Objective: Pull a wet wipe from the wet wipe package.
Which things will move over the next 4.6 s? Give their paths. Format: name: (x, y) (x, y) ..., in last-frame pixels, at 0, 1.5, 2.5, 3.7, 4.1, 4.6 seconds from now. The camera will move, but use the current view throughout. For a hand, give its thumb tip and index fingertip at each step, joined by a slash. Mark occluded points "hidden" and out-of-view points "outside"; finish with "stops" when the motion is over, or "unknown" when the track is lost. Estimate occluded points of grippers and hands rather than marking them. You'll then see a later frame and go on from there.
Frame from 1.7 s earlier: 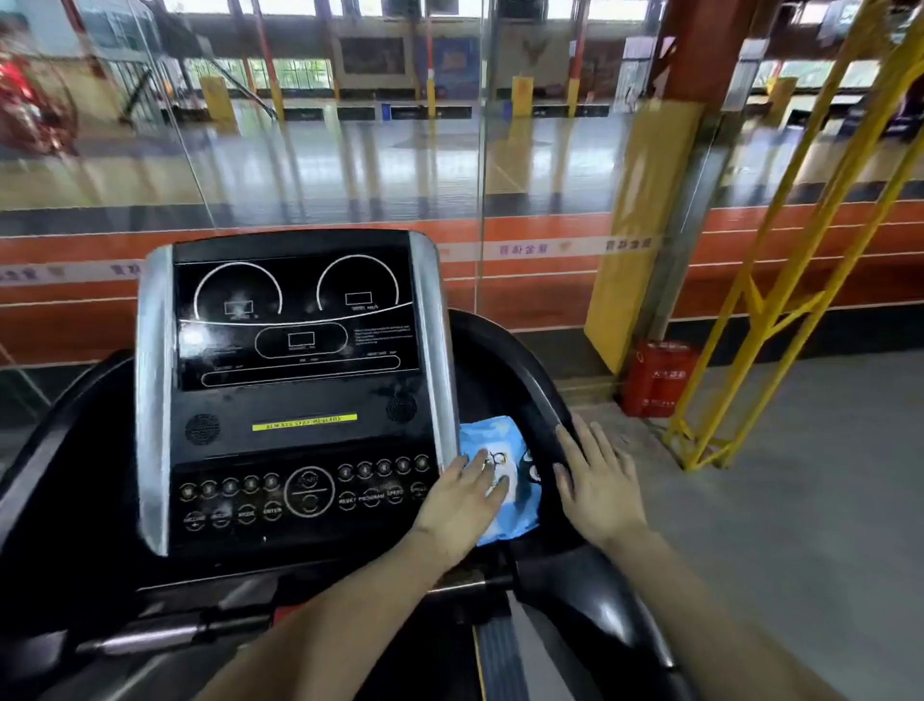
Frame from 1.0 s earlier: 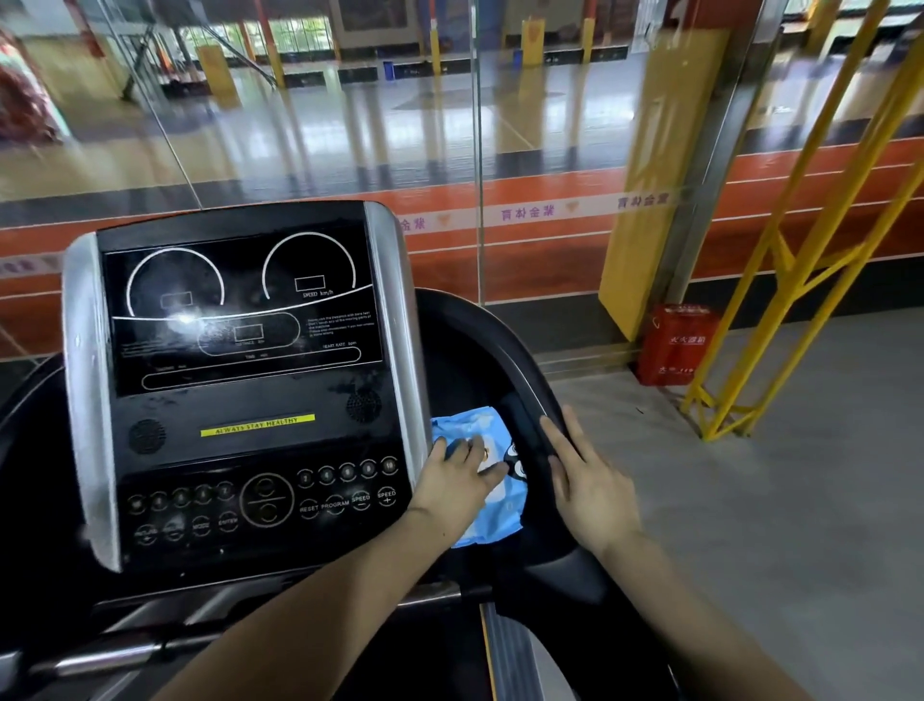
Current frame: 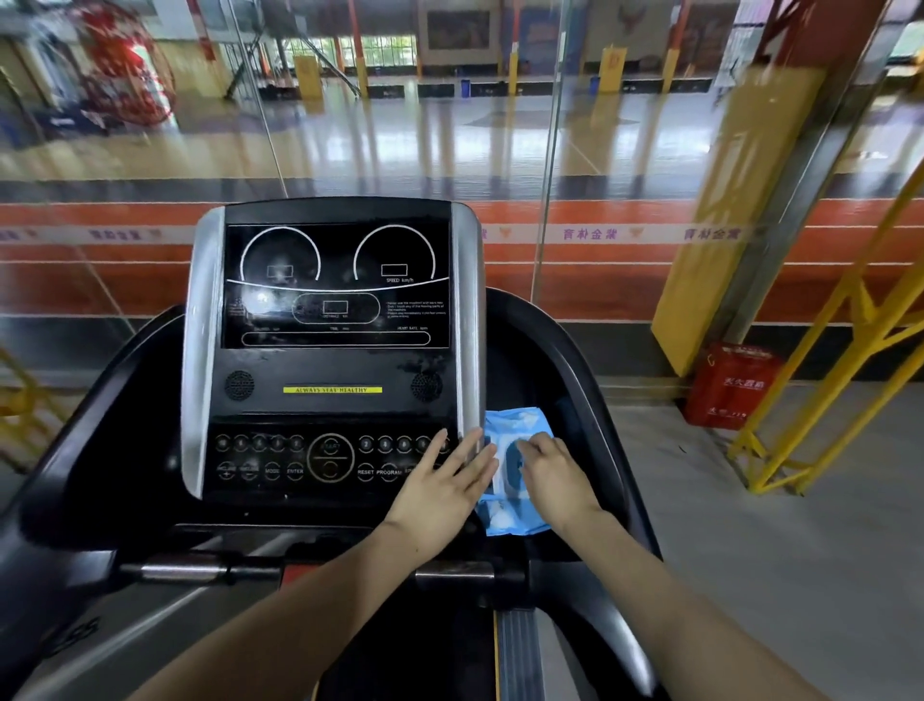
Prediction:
right hand: (534, 464)/(521, 442) (533, 464)/(532, 470) (526, 462)/(530, 472) (538, 462)/(534, 467) (538, 457)/(536, 461) (536, 456)/(533, 469)

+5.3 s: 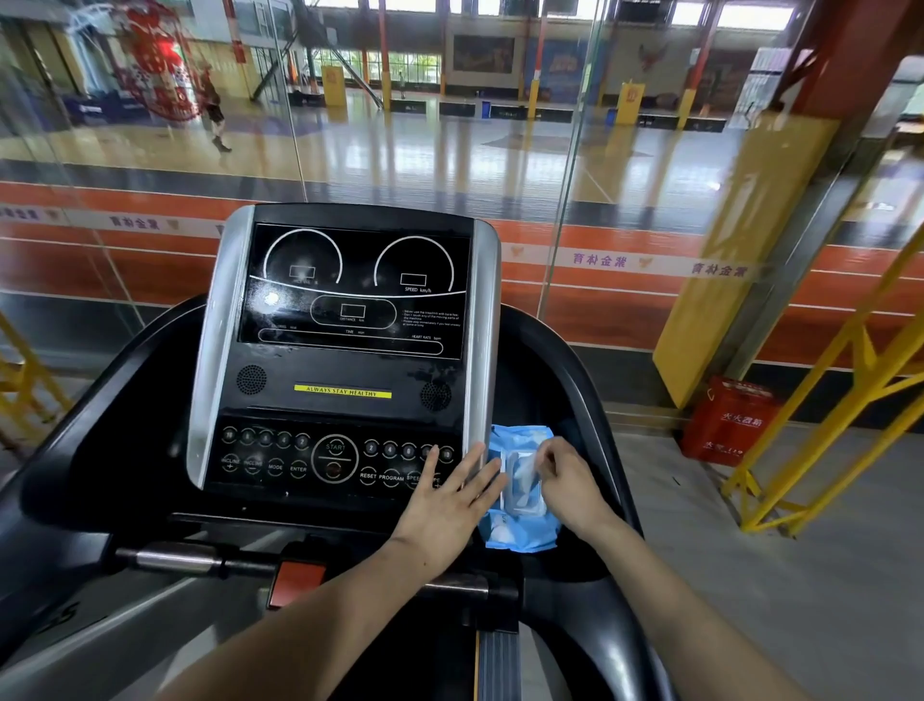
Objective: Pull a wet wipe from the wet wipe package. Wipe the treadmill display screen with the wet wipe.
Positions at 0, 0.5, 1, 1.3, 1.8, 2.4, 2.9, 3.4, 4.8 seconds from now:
white wet wipe: (534, 474) (550, 481) hidden hidden hidden (583, 482) (586, 462) (506, 383) (317, 272)
blue wet wipe package with flip lid: (520, 486) (522, 488) (521, 487) (521, 486) (520, 486) (527, 486) (527, 484) (525, 453) (525, 453)
left hand: (455, 505)/(501, 462) (456, 509)/(502, 464) (451, 509)/(499, 464) (454, 511)/(501, 466) (456, 505)/(503, 463) (497, 517)/(525, 470) (504, 496)/(531, 471) (476, 371)/(484, 377) (294, 254)/(279, 211)
right hand: (548, 462)/(543, 469) (575, 457)/(560, 452) (519, 518)/(534, 485) (538, 527)/(528, 514) (552, 502)/(521, 458) (578, 444)/(576, 446) (598, 432)/(584, 413) (497, 359)/(515, 323) (364, 260)/(329, 250)

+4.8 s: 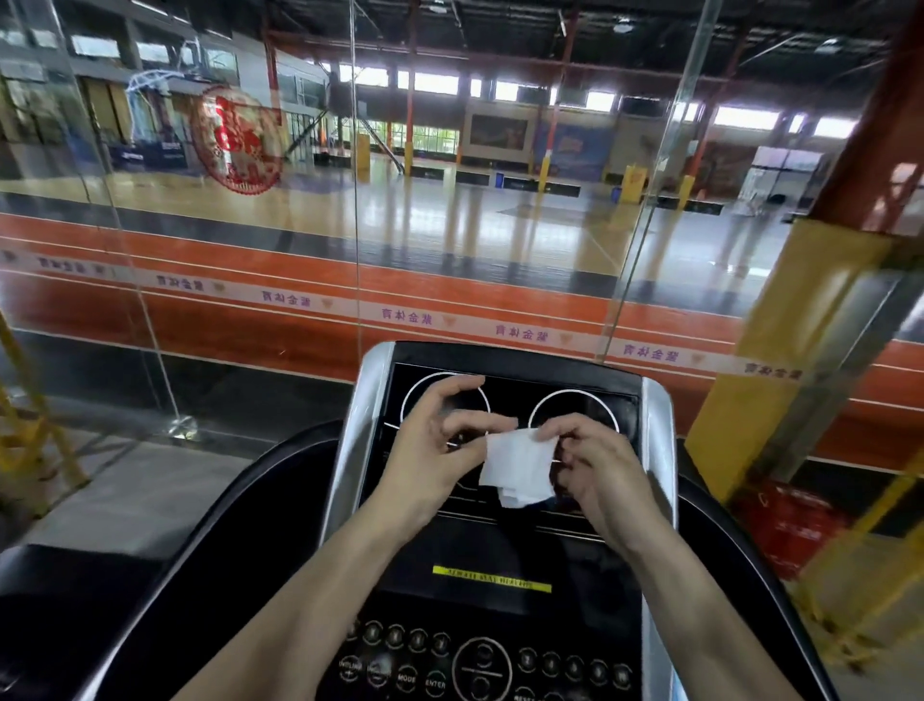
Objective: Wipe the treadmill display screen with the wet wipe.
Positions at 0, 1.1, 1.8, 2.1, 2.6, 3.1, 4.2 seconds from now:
white wet wipe: (518, 465) (461, 386) (471, 389) (410, 382) (424, 385) (405, 381) (521, 399)
left hand: (491, 441)/(479, 389) (378, 414)/(381, 378) (359, 424)/(366, 371) (360, 422)/(367, 372) (360, 423)/(367, 373) (362, 423)/(366, 373) (444, 396)/(453, 356)
right hand: (561, 444)/(539, 442) (457, 421)/(450, 394) (450, 423)/(464, 381) (383, 414)/(394, 373) (401, 414)/(417, 374) (385, 414)/(397, 371) (498, 428)/(515, 388)

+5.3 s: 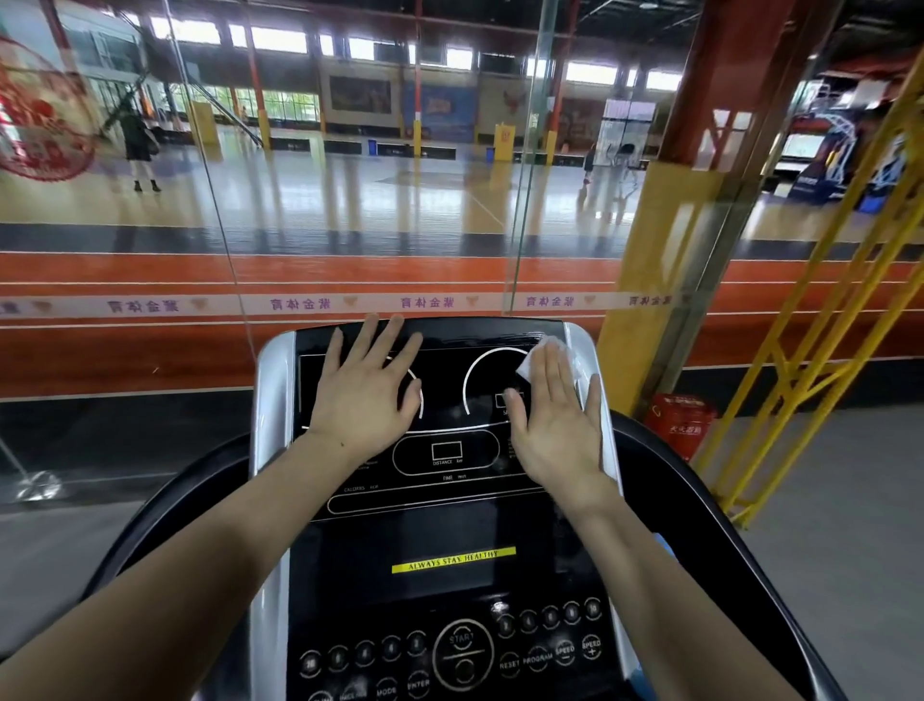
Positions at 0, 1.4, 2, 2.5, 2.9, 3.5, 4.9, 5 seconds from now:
white wet wipe: (543, 363) (495, 404) (511, 418) (480, 420) (465, 417) (551, 424) (534, 430) (483, 419)
left hand: (415, 378)/(412, 335) (406, 383)/(411, 339) (402, 382)/(412, 336) (402, 382)/(413, 335) (407, 383)/(416, 335) (408, 384)/(415, 334) (372, 426)/(381, 384) (358, 434)/(364, 388)
right hand: (516, 388)/(546, 348) (472, 444)/(485, 394) (486, 446)/(496, 405) (454, 453)/(465, 406) (437, 455)/(449, 400) (526, 455)/(549, 409) (499, 456)/(530, 412) (446, 451)/(473, 403)

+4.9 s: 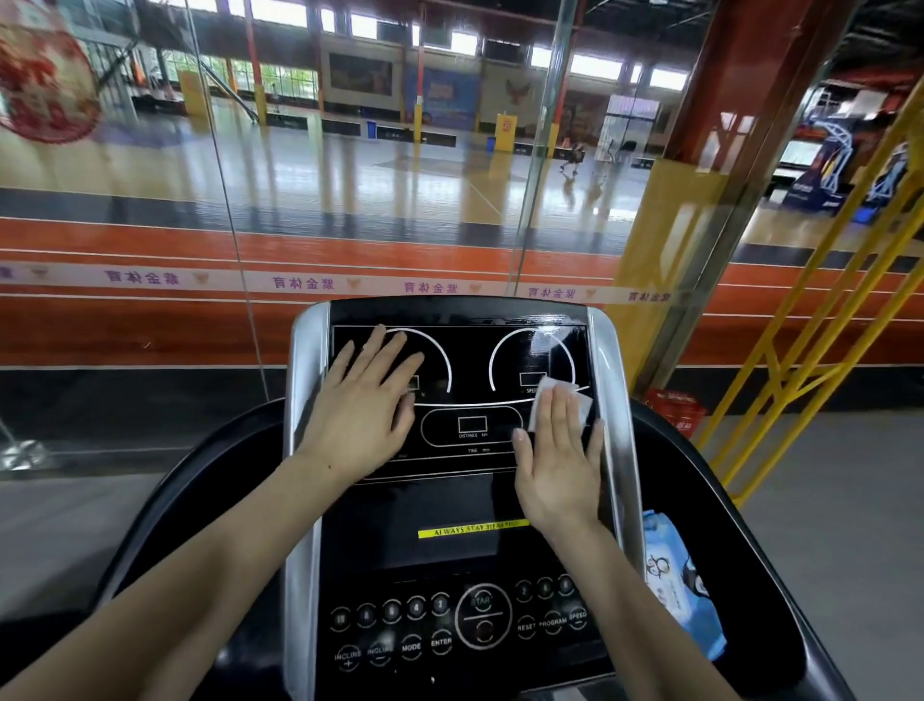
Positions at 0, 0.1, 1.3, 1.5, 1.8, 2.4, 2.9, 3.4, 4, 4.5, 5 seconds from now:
white wet wipe: (559, 406) (511, 393) (452, 383) (363, 411) (370, 351) (361, 423) (362, 443) (429, 412) (461, 398) (372, 446) (364, 470)
left hand: (407, 394)/(414, 355) (394, 402)/(398, 358) (302, 431)/(304, 370) (304, 427)/(303, 371) (302, 424)/(300, 370) (302, 425)/(302, 371) (301, 428)/(302, 371) (306, 427)/(303, 367) (307, 435)/(304, 371) (306, 443)/(302, 388) (308, 442)/(304, 389)
right hand: (526, 429)/(555, 389) (476, 422)/(501, 378) (433, 416)/(448, 370) (346, 454)/(349, 400) (354, 389)/(356, 343) (357, 471)/(344, 416) (363, 492)/(345, 438) (417, 455)/(419, 402) (438, 430)/(448, 381) (365, 487)/(358, 436) (359, 517)/(348, 465)

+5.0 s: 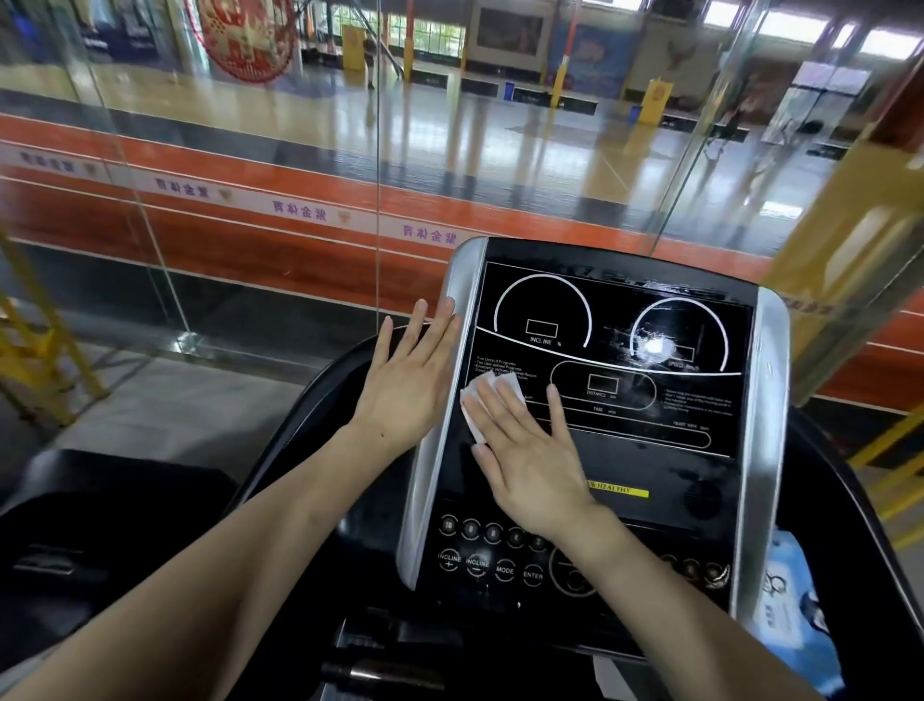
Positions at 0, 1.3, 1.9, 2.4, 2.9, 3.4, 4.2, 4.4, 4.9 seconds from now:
white wet wipe: (492, 400) (582, 401) (636, 412) (696, 415) (717, 391) (583, 350) (497, 335) (488, 383) (506, 290)
left hand: (449, 362)/(452, 314) (503, 386)/(516, 337) (547, 395)/(563, 346) (577, 402)/(591, 352) (596, 409)/(607, 360) (525, 383)/(530, 332) (442, 377)/(446, 324) (437, 376)/(446, 325) (439, 337)/(444, 291)
right hand: (482, 440)/(477, 392) (551, 431)/(571, 384) (612, 442)/(629, 395) (664, 445)/(687, 398) (681, 421)/(710, 377) (561, 393)/(565, 341) (498, 386)/(479, 338) (498, 434)/(471, 390) (502, 339)/(486, 288)

